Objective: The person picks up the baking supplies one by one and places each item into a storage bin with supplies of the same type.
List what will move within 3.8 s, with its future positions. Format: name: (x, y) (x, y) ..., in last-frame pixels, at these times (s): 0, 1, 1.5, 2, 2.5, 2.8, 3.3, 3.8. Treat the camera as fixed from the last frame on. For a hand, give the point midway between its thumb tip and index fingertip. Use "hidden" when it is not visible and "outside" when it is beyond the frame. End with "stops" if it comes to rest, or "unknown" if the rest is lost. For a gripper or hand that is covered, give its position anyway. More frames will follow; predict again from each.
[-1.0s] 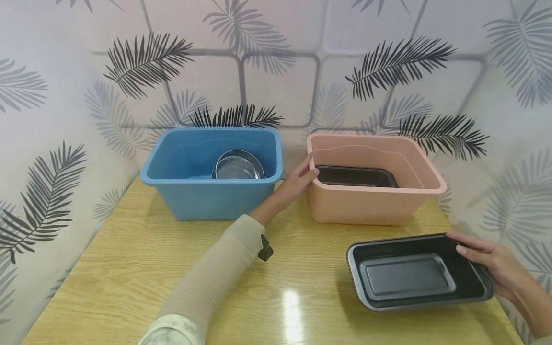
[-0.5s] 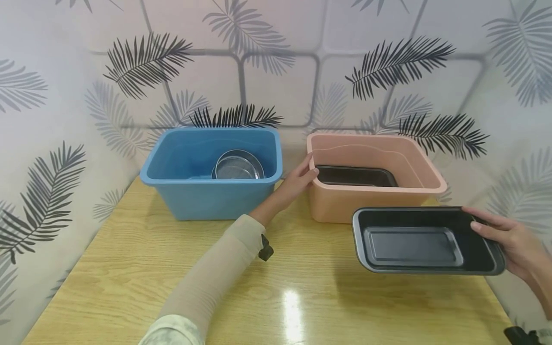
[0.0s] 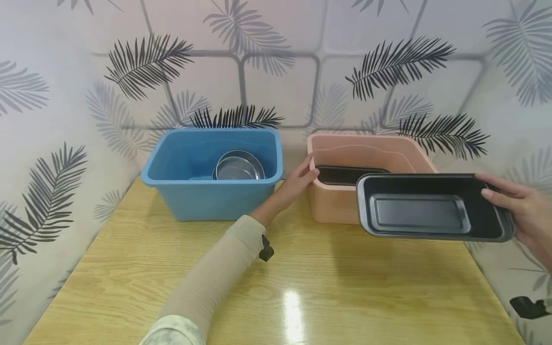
black rectangular loaf pan: (433, 207) (413, 159) (385, 164) (369, 169) (366, 171) (363, 172) (356, 179) (356, 179)
right hand: (466, 182) (442, 142) (408, 146) (388, 148) (381, 150) (381, 153) (383, 149) (385, 147)

